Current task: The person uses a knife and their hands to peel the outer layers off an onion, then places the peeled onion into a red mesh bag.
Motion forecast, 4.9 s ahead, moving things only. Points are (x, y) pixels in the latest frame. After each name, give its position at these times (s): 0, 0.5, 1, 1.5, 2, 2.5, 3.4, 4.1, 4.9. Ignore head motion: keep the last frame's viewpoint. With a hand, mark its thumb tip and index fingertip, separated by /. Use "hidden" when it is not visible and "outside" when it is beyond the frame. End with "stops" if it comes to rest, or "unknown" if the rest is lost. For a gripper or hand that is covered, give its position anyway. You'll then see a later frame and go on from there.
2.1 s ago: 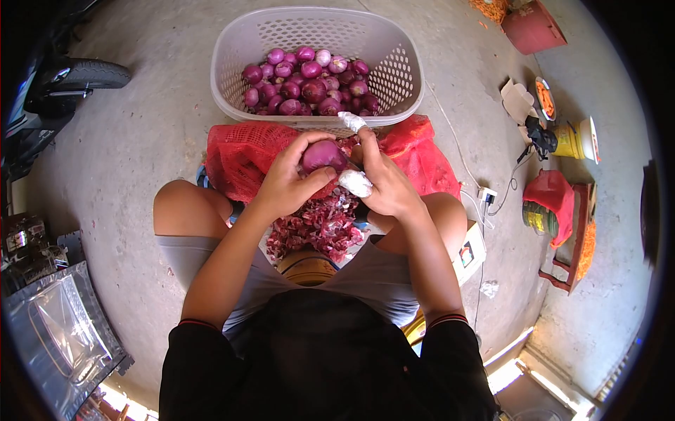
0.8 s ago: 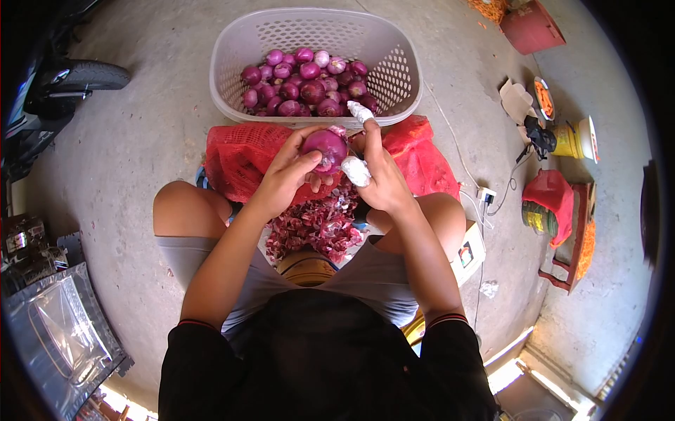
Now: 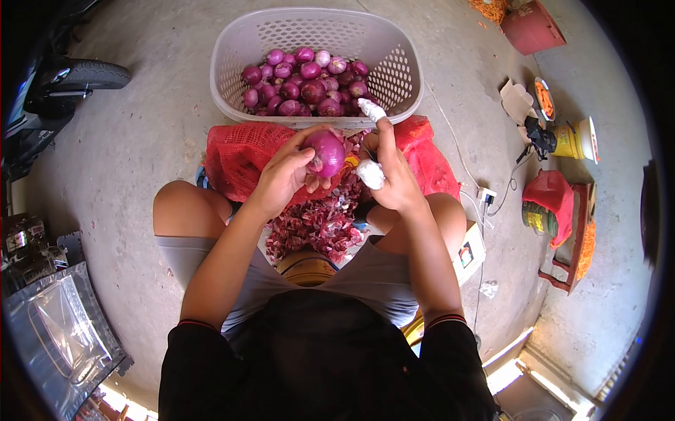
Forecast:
peeled purple onion: (324, 154) (329, 156) (320, 152) (321, 154) (321, 154) (326, 159) (320, 160) (322, 163) (324, 176)
blue-handled knife: (361, 137) (370, 139) (379, 141) (391, 134) (387, 145) (401, 135) (383, 145) (376, 143) (402, 125)
left hand: (309, 150)/(328, 131) (311, 153)/(333, 132) (318, 153)/(324, 130) (317, 156)/(325, 130) (326, 163)/(326, 133) (325, 172)/(326, 137) (317, 159)/(325, 140) (318, 171)/(328, 143) (310, 186)/(326, 157)
right hand: (347, 167)/(372, 113) (339, 168)/(365, 117) (345, 155)/(365, 105) (358, 146)/(375, 111) (349, 156)/(375, 107) (367, 142)/(391, 108) (344, 161)/(366, 113) (338, 161)/(361, 113) (373, 130)/(387, 111)

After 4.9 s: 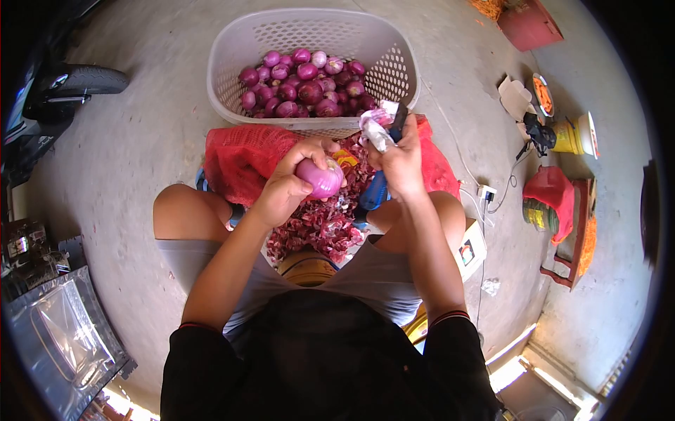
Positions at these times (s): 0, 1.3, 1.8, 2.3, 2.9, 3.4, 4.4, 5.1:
peeled purple onion: (319, 177) (277, 121) (342, 87) stops
blue-handled knife: (398, 124) (369, 151) (366, 149) (327, 155) (280, 213) (270, 241) (338, 162) (347, 155)
red mesh bag with yellow band: (249, 162) (249, 162) (249, 162) (271, 169) (256, 175) (254, 178) (256, 176) (261, 176)
left hand: (306, 187)/(322, 158) (263, 117)/(279, 112) (305, 126)/(318, 118) (268, 154)/(254, 145) (274, 153)/(270, 145) (248, 182)/(246, 167) (256, 175)/(252, 169) (279, 177)/(272, 157)
right hand: (369, 130)/(382, 110) (364, 170)/(371, 149) (363, 160)/(371, 150) (318, 168)/(324, 143) (293, 221)/(278, 208) (296, 243)/(275, 233) (338, 174)/(340, 157) (348, 169)/(354, 146)

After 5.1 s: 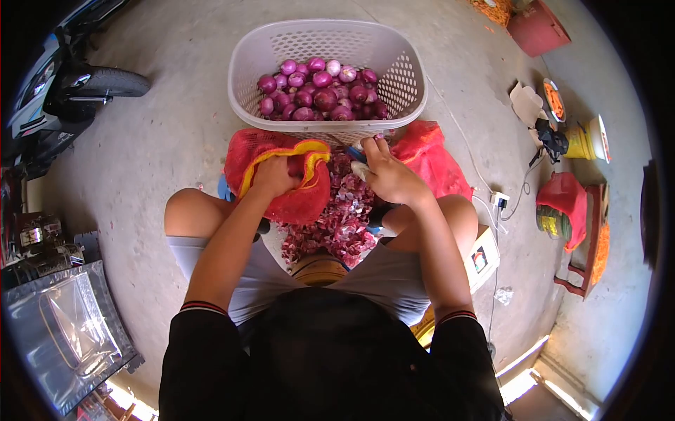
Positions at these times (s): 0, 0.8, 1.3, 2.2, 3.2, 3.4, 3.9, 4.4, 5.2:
red onion with dry skin: (294, 166) (313, 139) (308, 140) (322, 143) (327, 135) (325, 133) (320, 133) (327, 131) (314, 121)
blue-handled knife: (356, 154) (291, 199) (364, 121) (349, 139) (354, 134) (357, 133) (347, 138) (353, 127) (353, 128)
red mesh bag with yellow band: (277, 175) (267, 198) (269, 159) stops
left hand: (295, 177)/(288, 158) (281, 112)/(324, 113) (307, 135)/(312, 122) (315, 132)/(325, 121) (311, 123)/(322, 115) (318, 125)/(320, 113) (323, 130)/(310, 117) (310, 121)/(323, 111) (306, 118)/(304, 106)
right hand: (357, 166)/(363, 146) (299, 211)/(291, 194) (360, 138)/(360, 131) (333, 152)/(349, 145) (342, 148)/(353, 142) (343, 145)/(352, 138) (336, 144)/(342, 145) (342, 143)/(345, 144) (355, 145)/(360, 120)

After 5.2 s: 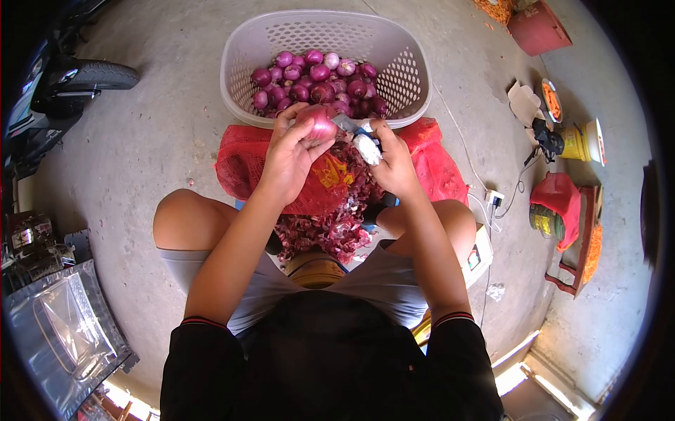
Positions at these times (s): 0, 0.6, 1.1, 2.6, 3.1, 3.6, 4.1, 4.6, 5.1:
red onion with dry skin: (316, 123) (320, 142) (319, 144) (337, 131) (336, 142) (319, 123) (313, 122) (313, 127) (308, 126)
blue-handled knife: (358, 131) (347, 141) (343, 140) (362, 131) (362, 146) (351, 156) (355, 137) (345, 138) (333, 147)
left hand: (309, 120)/(305, 105) (305, 118)/(335, 124) (303, 126)/(328, 125) (340, 143)/(329, 109) (326, 134)/(341, 125) (305, 124)/(308, 101) (327, 131)/(302, 102) (328, 131)/(308, 110) (297, 116)/(301, 114)
right hand: (359, 148)/(365, 122) (332, 158)/(358, 136) (325, 151)/(353, 147) (356, 137)/(357, 135) (343, 153)/(367, 144) (348, 167)/(351, 152) (363, 164)/(357, 137) (351, 166)/(353, 139) (333, 175)/(343, 152)

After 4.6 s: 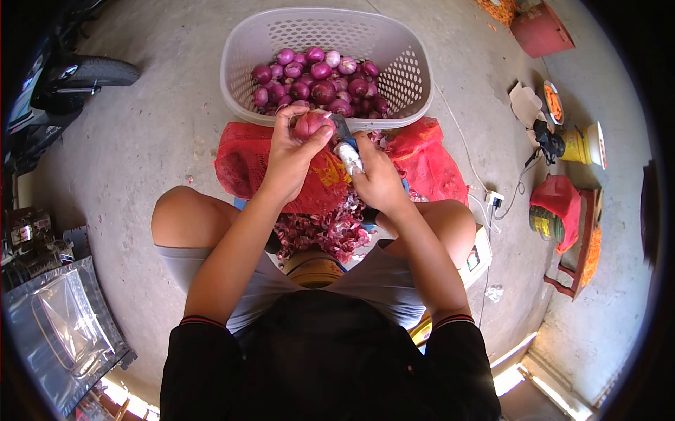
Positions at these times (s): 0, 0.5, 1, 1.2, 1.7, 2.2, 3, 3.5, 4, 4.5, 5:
red onion with dry skin: (313, 126) (308, 125) (300, 119) (320, 123) (342, 136) (344, 134) (338, 135) (339, 142) (333, 149) (327, 128) (331, 129)
blue-handled knife: (346, 137) (333, 146) (339, 159) (368, 126) (371, 120) (377, 125) (395, 129) (396, 130) (412, 127) (380, 131) (361, 133)
left hand: (328, 130)/(308, 108) (297, 114)/(301, 112) (281, 107)/(297, 102) (298, 113)/(312, 101) (326, 146)/(336, 110) (350, 147)/(339, 110) (330, 143)/(334, 113) (329, 148)/(339, 119) (317, 143)/(337, 122) (333, 133)/(326, 108) (336, 136)/(325, 108)
right hand: (351, 165)/(354, 138) (332, 174)/(343, 152) (345, 182)/(347, 159) (355, 149)/(364, 124) (362, 132)/(357, 119) (362, 134)/(363, 122) (360, 144)/(377, 118) (361, 146)/(377, 118) (375, 142)/(393, 119) (367, 153)/(372, 128) (365, 162)/(362, 138)

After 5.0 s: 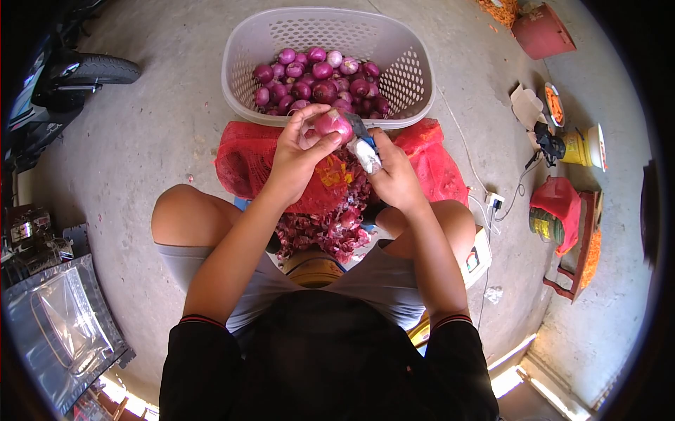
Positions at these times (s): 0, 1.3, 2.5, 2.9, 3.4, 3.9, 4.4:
red onion with dry skin: (332, 128) (340, 146) (343, 148) (343, 149) (342, 150) (339, 132) (345, 142)
blue-handled knife: (362, 133) (378, 143) (376, 151) (379, 145) (377, 146) (366, 164) (375, 146)
left hand: (337, 136)/(326, 107) (353, 162)/(350, 125) (348, 167)/(351, 125) (351, 170)/(353, 127) (352, 168)/(352, 129) (337, 143)/(338, 110) (348, 156)/(349, 119)
right hand: (366, 162)/(364, 138) (366, 159)/(376, 151) (364, 170)/(376, 160) (365, 165)/(379, 152) (369, 163)/(378, 158) (360, 179)/(367, 170) (363, 162)/(379, 153)

